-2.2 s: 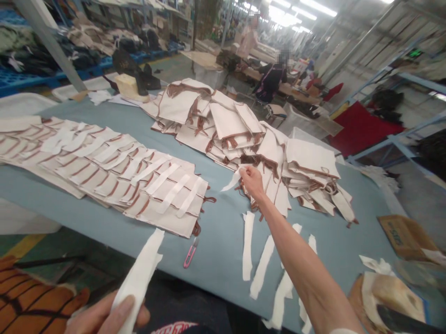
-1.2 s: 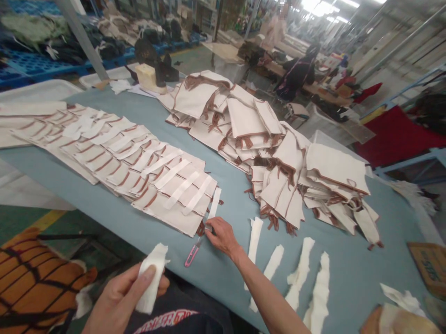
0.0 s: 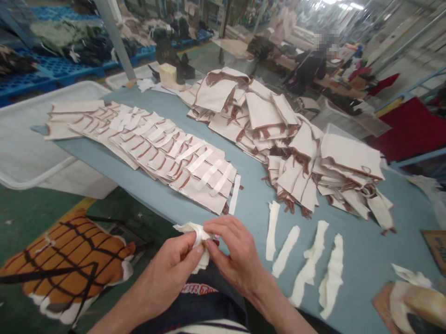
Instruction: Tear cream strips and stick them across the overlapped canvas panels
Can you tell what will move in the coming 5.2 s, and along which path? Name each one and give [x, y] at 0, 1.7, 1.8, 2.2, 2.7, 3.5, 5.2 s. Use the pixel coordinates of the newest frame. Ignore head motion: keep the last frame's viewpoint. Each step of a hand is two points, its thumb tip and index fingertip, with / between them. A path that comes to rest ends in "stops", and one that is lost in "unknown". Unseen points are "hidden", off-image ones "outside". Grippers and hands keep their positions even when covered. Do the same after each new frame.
bundle of cream strips: [197, 244] hidden hidden [221, 227] [216, 228] [195, 242] hidden
flat white strip: hidden [258, 178] [255, 184] [247, 198] stops
right hand: [208, 238]/[204, 233] [275, 174]/[270, 177] [266, 187]/[262, 189] [248, 214]/[246, 213] [237, 222]/[235, 212] [206, 239]/[202, 229] unknown

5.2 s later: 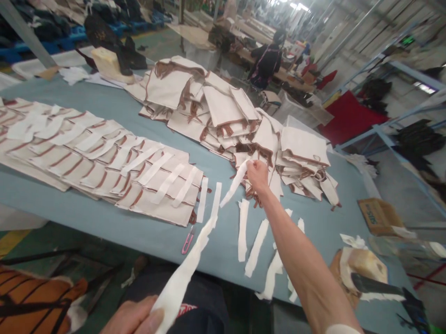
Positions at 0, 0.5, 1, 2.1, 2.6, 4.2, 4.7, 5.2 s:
bundle of cream strips: hidden hidden [172, 283] [123, 330] outside [196, 306] hidden hidden
flat white strip: hidden [236, 174] [226, 201] [225, 209] stops
flat white strip: hidden hidden hidden [129, 313] [127, 331] [244, 220] [262, 202] [260, 201]

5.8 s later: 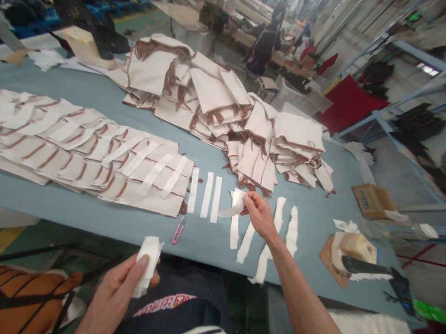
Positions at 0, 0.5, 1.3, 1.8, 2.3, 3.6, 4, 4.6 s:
bundle of cream strips: [147, 264] [148, 265] [140, 269] [110, 281] [92, 289] [125, 268] [150, 291] [112, 307]
flat white strip: [232, 210] [231, 216] [218, 235] [211, 246] stops
flat white strip: hidden hidden hidden hidden hidden [178, 197] [218, 184] [229, 170]
left hand: [150, 259]/[150, 282] [154, 258]/[154, 276] [146, 264]/[144, 284] [115, 270]/[122, 284] [86, 275]/[120, 269] [123, 283]/[124, 312] [131, 316]/outside [121, 304]/[123, 326]
right hand: [244, 194]/[241, 201] [242, 207]/[242, 212] [225, 243]/[223, 246] [212, 261]/[207, 262] [207, 258]/[209, 252] [190, 186]/[191, 193] [235, 154]/[234, 157] [241, 156]/[242, 159]

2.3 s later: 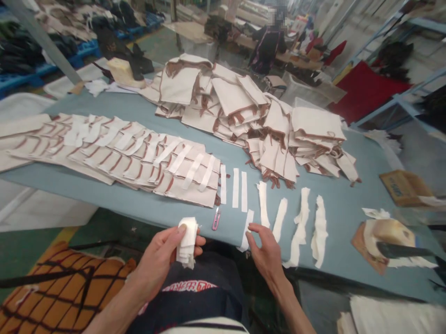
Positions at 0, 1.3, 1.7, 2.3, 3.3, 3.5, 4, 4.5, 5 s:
bundle of cream strips: [187, 241] [201, 231] [217, 251] [195, 259] [172, 237] [169, 239] [164, 242] [165, 242] [148, 235]
flat white strip: hidden [228, 180] [250, 172] [260, 159] [248, 207] [246, 209] [228, 226] [226, 228] [217, 221]
left hand: [188, 227]/[196, 233] [207, 238]/[206, 261] [212, 264]/[212, 286] [204, 254]/[204, 274] [178, 230]/[180, 238] [176, 230]/[178, 239] [170, 236]/[173, 242] [172, 232]/[175, 237] [148, 223]/[165, 230]
right hand: [249, 234]/[249, 230] [240, 169]/[238, 176] [264, 144]/[263, 147] [272, 145]/[272, 148] [259, 195]/[257, 201] [256, 201]/[254, 207] [226, 231]/[223, 234] [233, 230]/[226, 230] [165, 241]/[158, 234]

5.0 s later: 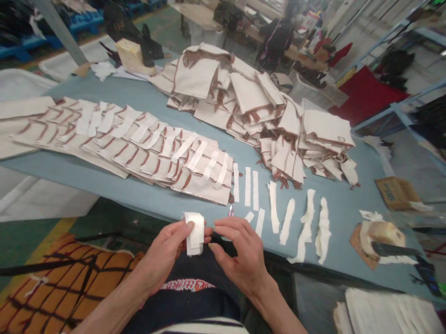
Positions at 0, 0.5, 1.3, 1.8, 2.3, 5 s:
bundle of cream strips: [194, 233] [185, 232] [211, 228] [206, 233] [222, 242] hidden
flat white strip: hidden hidden [217, 224] [213, 230] [245, 203] [236, 210]
left hand: [199, 222]/[205, 228] [193, 224]/[195, 234] [223, 225]/[219, 240] [216, 228]/[215, 243] [232, 245]/[228, 267] unknown
right hand: [214, 239]/[212, 233] [195, 236]/[190, 234] [220, 232]/[219, 224] [208, 237]/[211, 229] [253, 200]/[247, 205] [232, 214]/[230, 220]

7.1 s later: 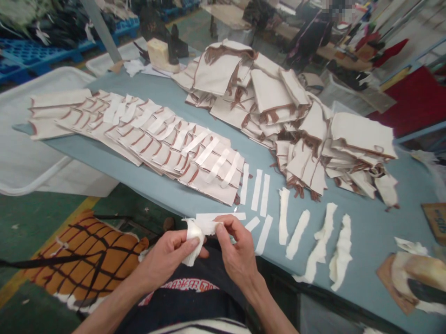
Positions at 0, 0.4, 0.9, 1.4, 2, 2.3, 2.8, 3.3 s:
bundle of cream strips: [193, 241] [202, 254] [194, 258] [183, 250] [171, 242] [170, 236] [174, 232] [178, 235]
flat white strip: [210, 227] [261, 196] [264, 179] [283, 153] [257, 159] [251, 160] [247, 168] [247, 177]
left hand: [204, 240]/[203, 258] [205, 258]/[196, 283] [191, 265]/[182, 290] unknown
right hand: [220, 225]/[214, 229] [284, 176]/[281, 181] [291, 153]/[289, 159] [289, 142]/[288, 146] [269, 147]/[267, 150] [260, 153]/[258, 155] [259, 168]/[257, 170] [258, 180]/[256, 183]

